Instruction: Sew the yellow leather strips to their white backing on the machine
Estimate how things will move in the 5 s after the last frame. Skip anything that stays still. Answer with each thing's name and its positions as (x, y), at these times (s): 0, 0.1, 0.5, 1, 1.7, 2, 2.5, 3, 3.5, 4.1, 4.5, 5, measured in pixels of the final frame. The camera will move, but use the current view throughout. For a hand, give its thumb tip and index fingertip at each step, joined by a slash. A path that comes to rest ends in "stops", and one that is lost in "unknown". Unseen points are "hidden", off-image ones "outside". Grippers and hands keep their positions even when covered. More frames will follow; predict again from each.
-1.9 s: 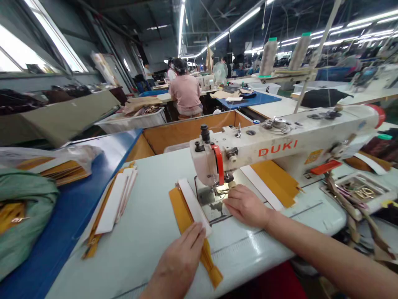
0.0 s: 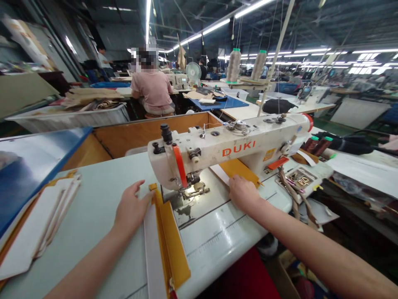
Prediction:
yellow zipper panel with white backing: (164, 241) (164, 242) (167, 247) (174, 254) (159, 265) (160, 261) (170, 268) (172, 268) (172, 262) (171, 260) (172, 265) (172, 277)
yellow leather strip with white back: hidden (224, 175) (230, 193) (147, 291) (169, 261) (168, 258) (176, 272) (185, 265) (185, 257) (185, 254) (184, 258) (185, 269)
left hand: (153, 189)/(147, 183) (146, 195)/(141, 189) (164, 238)/(172, 216) (146, 263)/(161, 238) (160, 242)/(172, 221) (160, 240)/(170, 220) (168, 252)/(180, 230) (173, 249)/(184, 225) (173, 249)/(184, 223) (173, 250)/(184, 224) (170, 246)/(184, 225) (172, 240)/(186, 224)

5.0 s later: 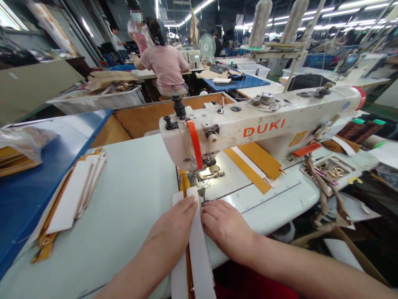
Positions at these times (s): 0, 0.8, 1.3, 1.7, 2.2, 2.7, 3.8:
yellow zipper panel with white backing: (187, 248) (194, 235) (196, 224) (197, 224) (194, 209) stops
yellow leather strip with white back: (199, 246) (205, 235) (207, 224) (207, 223) (203, 210) stops
left hand: (187, 217)/(200, 204) (192, 206)/(200, 194) (195, 195)/(202, 186) (195, 195)/(201, 185) (208, 244)/(213, 225) (199, 264)/(216, 252) (204, 264)/(215, 252)
right hand: (201, 222)/(201, 223) (200, 209)/(205, 211) (201, 198)/(205, 200) (201, 198)/(205, 200) (213, 220)/(207, 213) (227, 246)/(219, 241) (228, 251)/(218, 246)

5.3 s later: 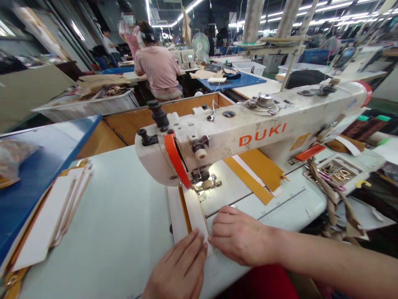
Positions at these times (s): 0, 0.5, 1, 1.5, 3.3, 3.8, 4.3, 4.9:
yellow zipper panel with white backing: (187, 215) (180, 194) (179, 189) (157, 223) (25, 229) stops
yellow leather strip with white back: (197, 214) (190, 196) (191, 191) (168, 219) (42, 224) stops
yellow leather zipper panel: hidden hidden hidden hidden hidden hidden (161, 251) (168, 261)
left hand: (196, 263)/(209, 250) (189, 217)/(197, 207) (185, 200)/(193, 193) (164, 284)/(176, 263) unknown
right hand: (214, 246)/(219, 248) (200, 208)/(205, 210) (200, 200)/(204, 203) (186, 251)/(180, 247) unknown

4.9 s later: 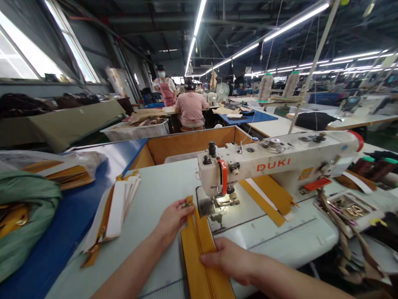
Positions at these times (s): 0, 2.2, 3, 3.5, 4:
yellow leather zipper panel: (200, 253) (205, 243) (211, 250) (204, 258) (204, 260)
yellow leather strip with white back: (262, 203) hidden (205, 272) (208, 277) (212, 272)
left hand: (198, 207)/(192, 201) (200, 256)/(206, 231) (199, 248)/(206, 236) (201, 250)/(212, 235) (206, 239)/(213, 224)

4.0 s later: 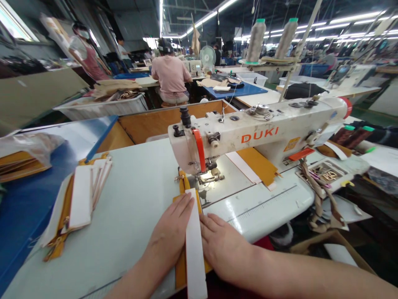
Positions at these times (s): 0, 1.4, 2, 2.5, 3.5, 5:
yellow leather zipper panel: (185, 237) (186, 230) (186, 228) (187, 226) (186, 241) (197, 224)
yellow leather strip with white back: (195, 245) (198, 227) (198, 225) (198, 223) (198, 238) (207, 220)
left hand: (187, 218)/(195, 202) (187, 221)/(197, 200) (186, 220)/(197, 199) (187, 220)/(199, 199) (187, 216)/(198, 203) (198, 196)/(204, 188)
right hand: (198, 253)/(190, 232) (197, 261)/(192, 240) (196, 258)/(193, 241) (197, 256)/(191, 239) (202, 230)/(200, 224) (204, 205)/(208, 208)

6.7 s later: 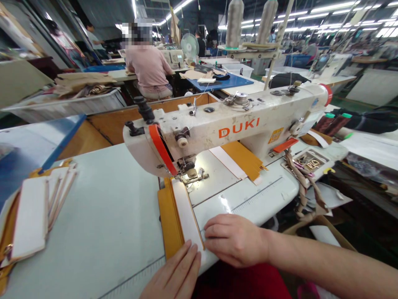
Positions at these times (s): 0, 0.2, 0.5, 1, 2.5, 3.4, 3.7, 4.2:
yellow leather zipper panel: (174, 220) (174, 221) (174, 222) (174, 220) (171, 216) (164, 184) (165, 182) (148, 182)
yellow leather strip with white back: (187, 214) (187, 215) (187, 216) (187, 215) (185, 213) (179, 186) (179, 185) (165, 182)
right hand: (212, 254)/(204, 250) (213, 255)/(204, 250) (213, 256)/(204, 250) (212, 256)/(203, 251) (203, 247)/(209, 248) (185, 192)/(188, 195) (186, 193)/(190, 197) (190, 198)/(195, 202)

